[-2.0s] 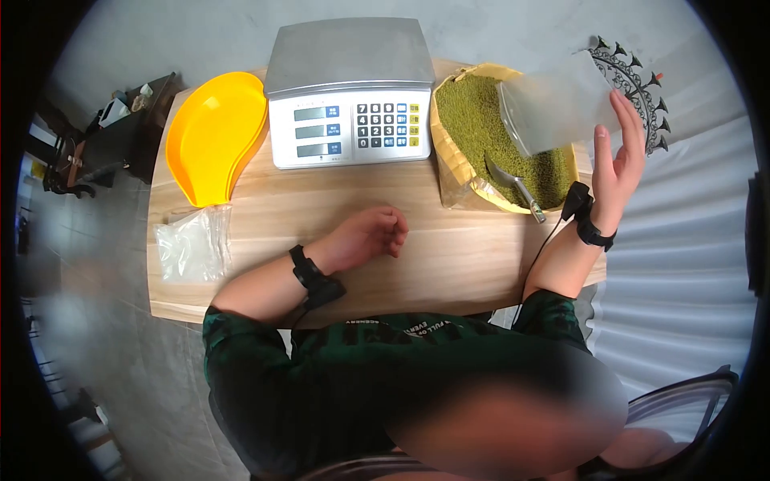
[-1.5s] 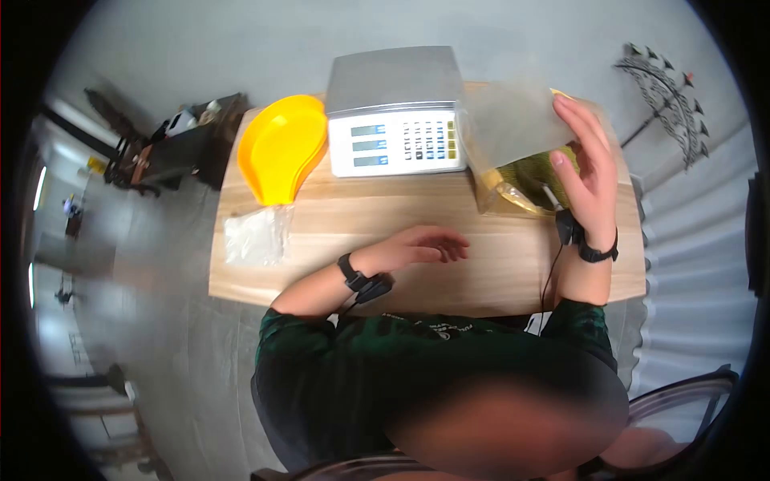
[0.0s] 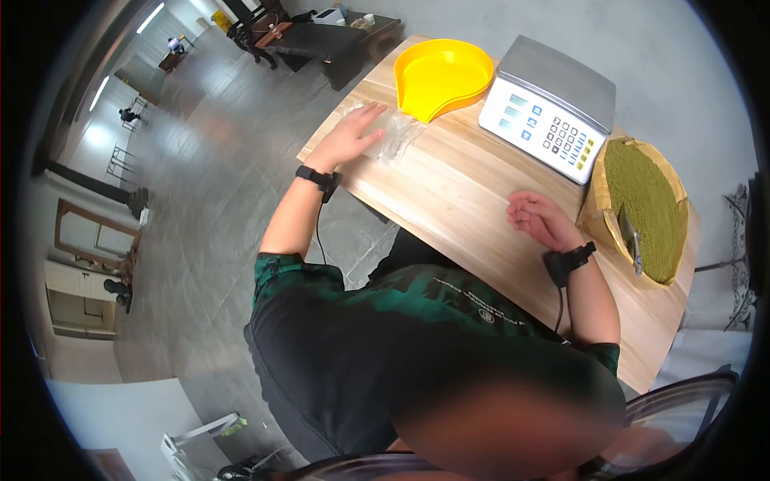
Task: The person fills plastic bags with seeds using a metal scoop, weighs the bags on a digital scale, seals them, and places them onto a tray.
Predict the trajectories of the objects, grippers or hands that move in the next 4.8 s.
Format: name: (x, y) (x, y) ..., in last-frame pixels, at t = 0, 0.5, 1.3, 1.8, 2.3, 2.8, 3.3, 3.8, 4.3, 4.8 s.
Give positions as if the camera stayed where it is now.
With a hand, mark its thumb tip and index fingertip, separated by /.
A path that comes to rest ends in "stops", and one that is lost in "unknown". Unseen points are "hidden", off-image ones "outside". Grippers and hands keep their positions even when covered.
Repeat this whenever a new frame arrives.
clear plastic zip bag: (383, 130) (379, 127) (374, 123) (373, 135) (395, 135) (370, 112) (546, 180) (530, 202) (517, 188) (515, 197)
right hand: (526, 204)/(514, 198) (526, 204)/(515, 199) (528, 199)/(514, 194) (529, 191)/(513, 187) (528, 197)/(521, 195) (542, 205)/(536, 194) (555, 209)/(559, 193) (537, 220)/(541, 217) (527, 218)/(523, 201) (521, 232)/(509, 212)

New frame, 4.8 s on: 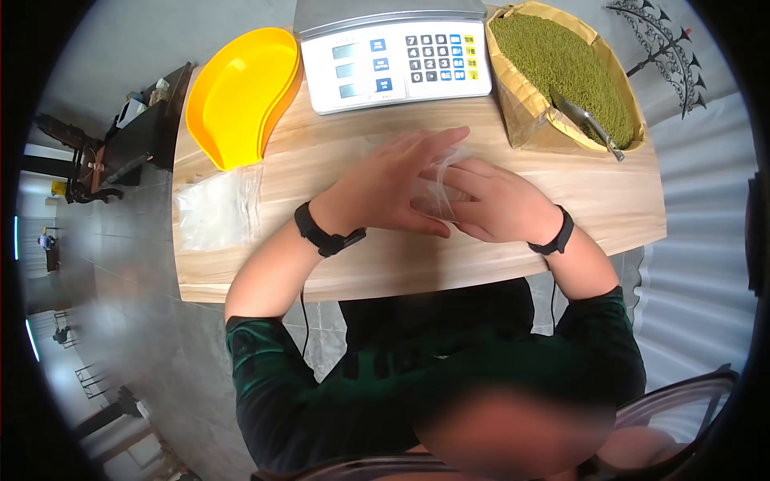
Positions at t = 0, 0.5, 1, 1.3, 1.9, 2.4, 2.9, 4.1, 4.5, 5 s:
clear plastic zip bag: (427, 180) (425, 160) (402, 148) (398, 152) (395, 149) (390, 149) (407, 162) (405, 176) (403, 178) (398, 159)
metal scoop: (585, 123) (588, 122) (582, 91) (602, 89) (614, 105) (590, 81) (620, 93) (496, 154) (491, 151) (622, 112)
left hand: (446, 228)/(461, 131) (439, 205)/(438, 106) (418, 176)/(395, 83) (413, 179)/(392, 87) (411, 174)/(392, 90) (412, 173)/(394, 101) (420, 189)/(421, 102) (428, 203)/(435, 123) (428, 202)/(432, 126) (421, 178)/(415, 102)
right hand: (462, 212)/(433, 203) (605, 114)/(615, 119) (593, 98)/(603, 101) (619, 97)/(631, 105) (632, 131)/(638, 130) (599, 100)/(606, 103) (626, 128)/(625, 133) (533, 187)/(539, 167) (533, 185)/(540, 167) (639, 136)/(643, 142)

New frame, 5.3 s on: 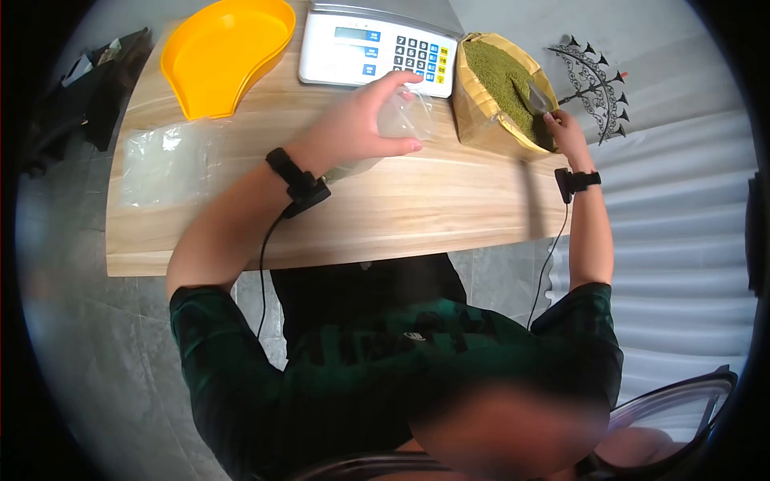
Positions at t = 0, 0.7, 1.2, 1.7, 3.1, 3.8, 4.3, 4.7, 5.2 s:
metal scoop: (540, 102) (566, 111) (509, 117) (459, 129) (528, 108) (559, 110) (541, 108) (469, 122) (454, 127)
left hand: (410, 143)/(419, 82) (412, 145)/(422, 82) (411, 146)/(422, 77) (412, 152)/(424, 80) (408, 145)/(413, 99) stops
right hand: (546, 113)/(550, 119) (570, 134)/(566, 138) (528, 155)/(528, 156) (500, 145)/(503, 137) (535, 121)/(539, 125) (561, 135)/(558, 139) (549, 142)/(546, 144) (500, 158)/(496, 154) (497, 143)/(501, 132)

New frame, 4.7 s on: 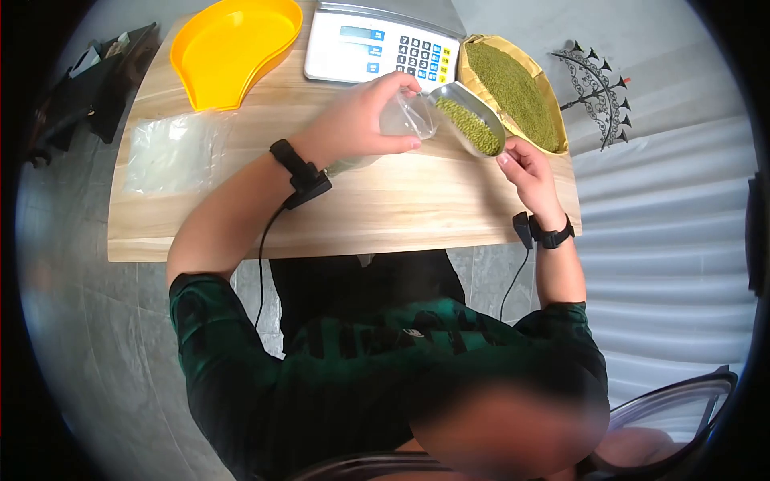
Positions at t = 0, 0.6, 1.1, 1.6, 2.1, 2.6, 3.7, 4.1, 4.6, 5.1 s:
metal scoop: (469, 120) (454, 123) (481, 114) (530, 117) (530, 110) (557, 103) (454, 125) (450, 121) (554, 127) (533, 117)
right hand: (499, 155)/(496, 152) (496, 139)/(500, 128) (521, 141)/(522, 137) (545, 132)/(547, 134) (538, 124)/(540, 128) (562, 129)/(558, 132) (492, 144)/(494, 136) (493, 135)/(494, 123) (573, 142)/(577, 144) (539, 127)/(542, 132)

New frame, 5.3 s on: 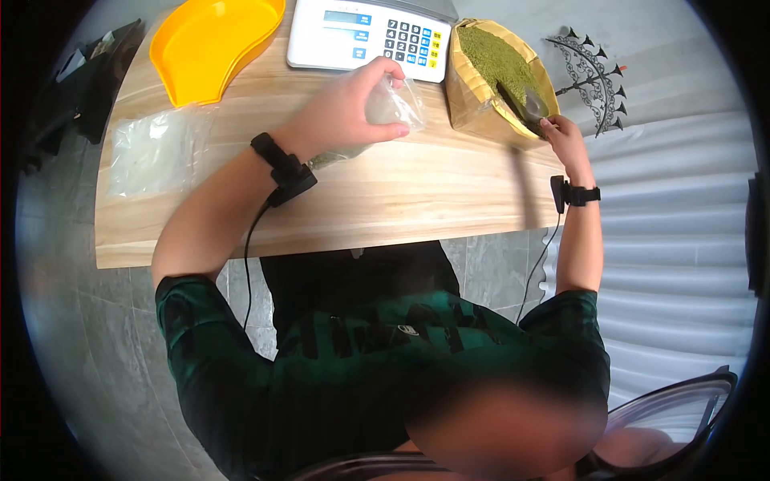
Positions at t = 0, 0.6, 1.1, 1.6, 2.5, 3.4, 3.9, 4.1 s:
clear plastic zip bag: (381, 112) (380, 111) (383, 112) (383, 113) (371, 126) (362, 95) (396, 14) outside
metal scoop: (535, 108) (554, 104) (467, 114) (447, 110) (531, 94) (526, 110) stops
left hand: (395, 128)/(398, 85) (395, 128)/(399, 84) (395, 129)/(399, 87) (399, 133)/(399, 87) (389, 91)/(393, 90) (368, 46)/(356, 36) outside outside
right hand: (541, 119)/(542, 127) (555, 132)/(553, 134) (496, 151)/(493, 146) (488, 128)/(492, 119) (544, 119)/(546, 122) (425, 79)/(420, 81) outside outside

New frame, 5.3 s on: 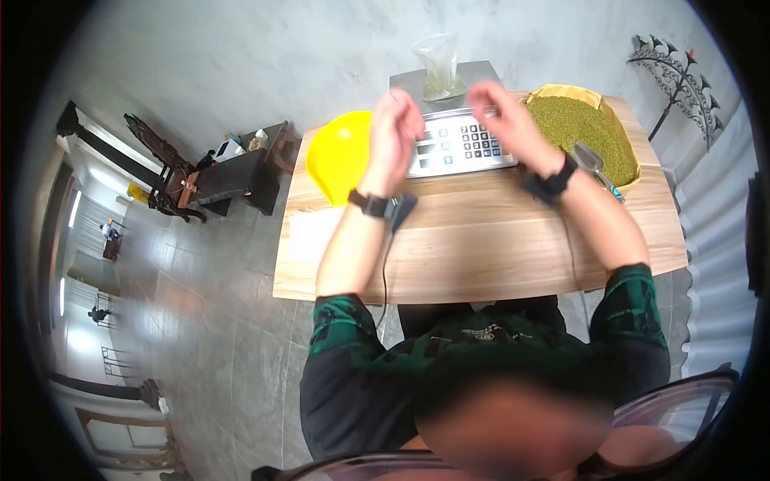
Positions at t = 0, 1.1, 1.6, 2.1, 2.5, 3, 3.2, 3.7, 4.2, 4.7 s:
clear plastic zip bag: (439, 67) (439, 67) (439, 67) (439, 67) (439, 67) (439, 67) (439, 67) (439, 67) (439, 67) (386, 78)
left hand: (403, 97)/(408, 109) (467, 179)/(483, 192) (473, 185)/(484, 190) (472, 185)/(485, 191) (473, 188)/(485, 192) (473, 186)/(485, 196) (473, 188)/(486, 196) (477, 185)/(486, 192) (430, 51)/(407, 35) (370, 57)/(367, 59)
right hand: (476, 113)/(469, 95) (471, 187)/(466, 194) (471, 187)/(462, 193) (471, 186)/(462, 191) (472, 185)/(463, 190) (472, 187)/(462, 191) (472, 188)/(462, 190) (473, 184)/(462, 187) stops

